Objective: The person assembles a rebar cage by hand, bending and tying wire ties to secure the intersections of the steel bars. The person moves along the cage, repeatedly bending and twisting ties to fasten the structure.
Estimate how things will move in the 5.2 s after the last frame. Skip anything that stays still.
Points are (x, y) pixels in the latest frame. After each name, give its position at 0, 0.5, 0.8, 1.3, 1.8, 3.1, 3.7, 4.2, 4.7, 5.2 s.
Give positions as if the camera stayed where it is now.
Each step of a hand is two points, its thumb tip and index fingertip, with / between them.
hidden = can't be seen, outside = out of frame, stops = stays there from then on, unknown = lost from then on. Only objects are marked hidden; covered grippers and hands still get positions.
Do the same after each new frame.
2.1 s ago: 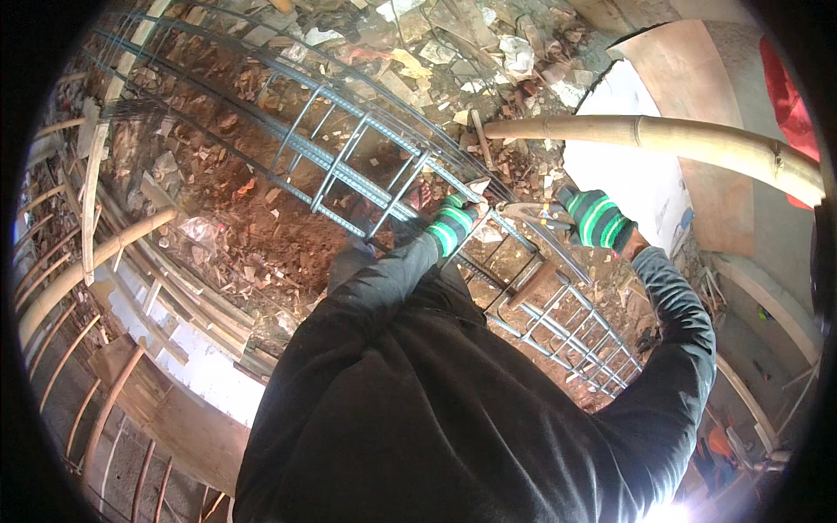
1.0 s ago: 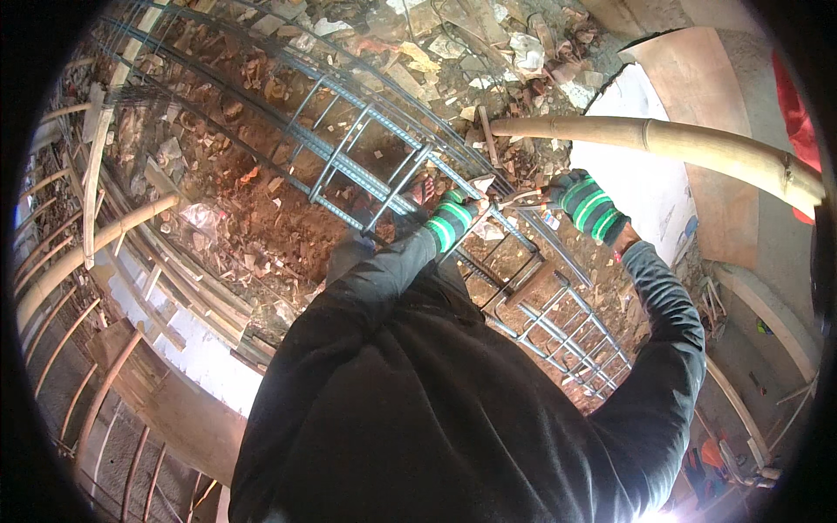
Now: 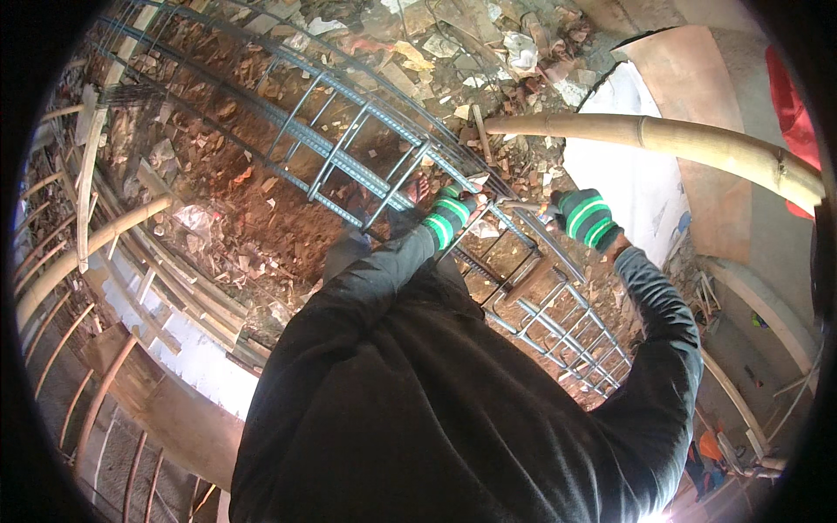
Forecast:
metal pincer pliers: (526, 207) (533, 194) (528, 195) (532, 192) (545, 184) (547, 182) (544, 192) (549, 196) (554, 185) (531, 196)
left hand: (481, 198)/(482, 187) (468, 202)/(467, 190) (460, 197)/(460, 188) (520, 195)/(510, 142) (548, 207)/(541, 197) (540, 205)/(536, 193) (535, 221)/(528, 198) (537, 223)/(531, 213) (540, 213)/(536, 203) (501, 161)/(502, 129)
right hand: (556, 215)/(559, 203) (566, 189)/(558, 176) (571, 207)/(563, 195) (556, 194)/(555, 183) (550, 187)/(550, 171) (552, 172)/(552, 167) (558, 195)/(553, 188) (556, 200)/(558, 186) (560, 186)/(562, 176) (556, 210)/(558, 204)

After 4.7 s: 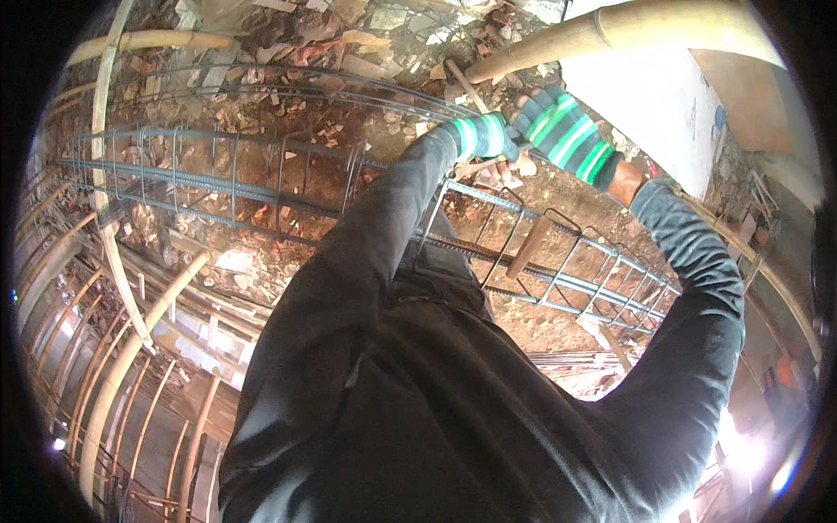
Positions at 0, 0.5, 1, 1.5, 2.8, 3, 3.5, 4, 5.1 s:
metal pincer pliers: (514, 137) (502, 154) (513, 163) (506, 156) (488, 207) (496, 218) (478, 235) (477, 250) (477, 250)
left hand: (520, 168)/(516, 157) (439, 135)/(434, 96) (367, 179)/(360, 152) (378, 189)/(371, 169) (357, 177)/(360, 165) (355, 176)/(365, 169) (305, 190)/(306, 179) (219, 181)/(215, 173) (107, 228)/(106, 226)
right hand: (528, 133)/(526, 120) (539, 159)/(542, 149) (551, 175)/(544, 161) (543, 152)/(521, 142) (483, 234)/(482, 230) (477, 248)/(495, 243) (486, 265)/(506, 265) (335, 255)/(341, 248) (233, 219)/(238, 212)

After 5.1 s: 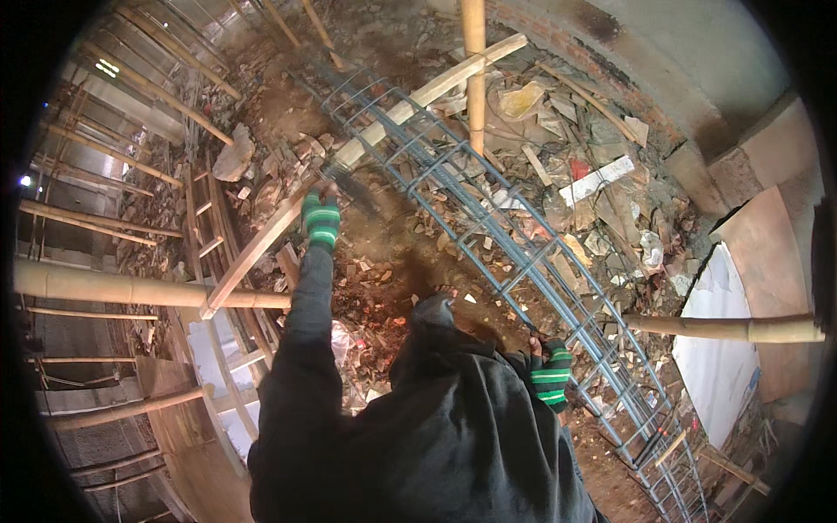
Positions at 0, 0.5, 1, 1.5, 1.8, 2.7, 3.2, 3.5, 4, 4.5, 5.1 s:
thin tie wire: hidden hidden hidden (329, 154) (290, 102) hidden hidden (524, 465) (543, 439) (548, 427) (521, 436)
left hand: (335, 186)/(331, 182) (333, 166)/(337, 161) (322, 154)/(324, 150) (334, 155)/(337, 145) (287, 98)/(285, 95) (499, 350)/(509, 351) (462, 431)/(490, 459) (542, 458)/(557, 462) (581, 433)/(591, 440) (584, 423)/(590, 426) (528, 433)/(528, 434)
right hand: (533, 341)/(537, 338) (465, 333)/(468, 326) (453, 316)/(458, 309) (450, 309)/(453, 301) (454, 310)/(458, 302) (558, 340)/(565, 293) outside (510, 493)/(513, 476) (514, 433)/(511, 409) (507, 429)/(513, 409) (506, 444)/(515, 441)

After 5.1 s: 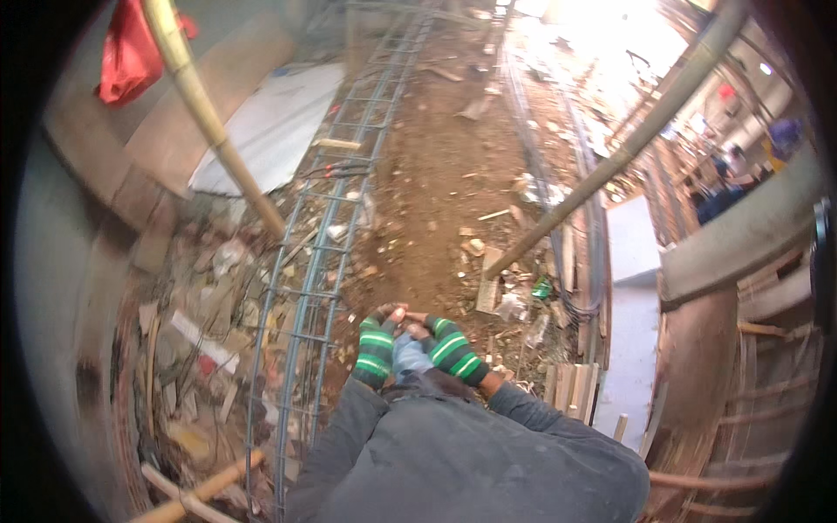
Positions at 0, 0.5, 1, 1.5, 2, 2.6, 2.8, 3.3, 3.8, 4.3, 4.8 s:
thin tie wire: (404, 315) (424, 328) (372, 357) (378, 350) (371, 340) (375, 333) (383, 328) (377, 332) (378, 329) (378, 328) (402, 309)
left hand: (399, 310)/(401, 305) (424, 327)/(425, 323) (369, 351)/(371, 351) (375, 344)/(377, 344) (367, 334)/(370, 336) (375, 326)/(377, 328) (380, 322)/(383, 324) (375, 326)/(377, 328) (377, 322)/(378, 324) (377, 322)/(379, 325) (400, 305)/(401, 305)
right hand: (416, 327)/(410, 318) (571, 285)/(572, 270) (604, 214)/(602, 210) (602, 211)/(604, 205) (602, 198)/(602, 194) (598, 208)/(596, 206) (599, 208)/(596, 205) (603, 195)/(598, 194) (607, 198)/(605, 196) (603, 199)/(599, 200) (581, 192)/(575, 190)

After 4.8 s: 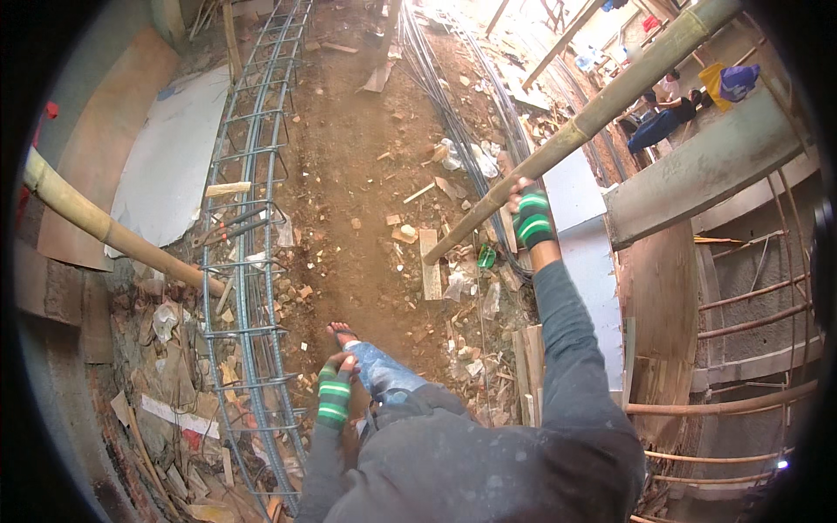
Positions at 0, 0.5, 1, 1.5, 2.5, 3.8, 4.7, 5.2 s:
thin tie wire: (353, 358) (382, 270) (383, 321) (380, 336) (360, 338) (339, 374) (348, 383) (352, 372)
left hand: (350, 356)/(350, 352) (382, 292)/(385, 282) (382, 333)/(385, 320) (379, 345)/(387, 334) (359, 352)/(365, 338) (338, 379)/(334, 370) (346, 383)/(346, 379) (350, 373)/(348, 368)
right hand: (523, 177)/(515, 174) (390, 230)/(376, 221) (463, 167)/(368, 156) (386, 250)/(331, 229) (366, 327)/(362, 317) (585, 161)/(584, 152) (603, 148)/(607, 145) (597, 142)/(599, 139)

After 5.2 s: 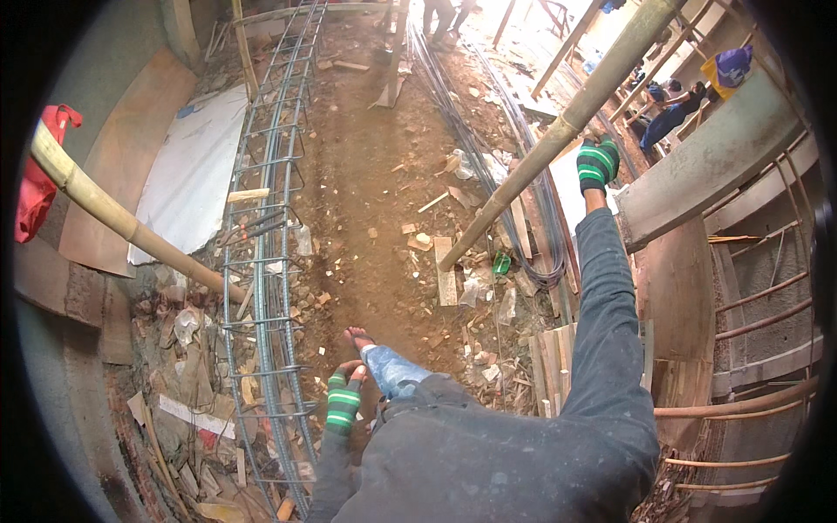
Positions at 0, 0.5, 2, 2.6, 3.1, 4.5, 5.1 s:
left hand: (360, 366)/(359, 362) (356, 375)/(355, 371) (367, 330)/(356, 316) (390, 360)/(396, 352) (322, 396)/(282, 389) outside outside
right hand: (590, 135)/(592, 132) (592, 128)/(593, 128) (447, 176)/(445, 172) (398, 138)/(398, 139) (366, 158)/(365, 153) (156, 503)/(152, 497) outside

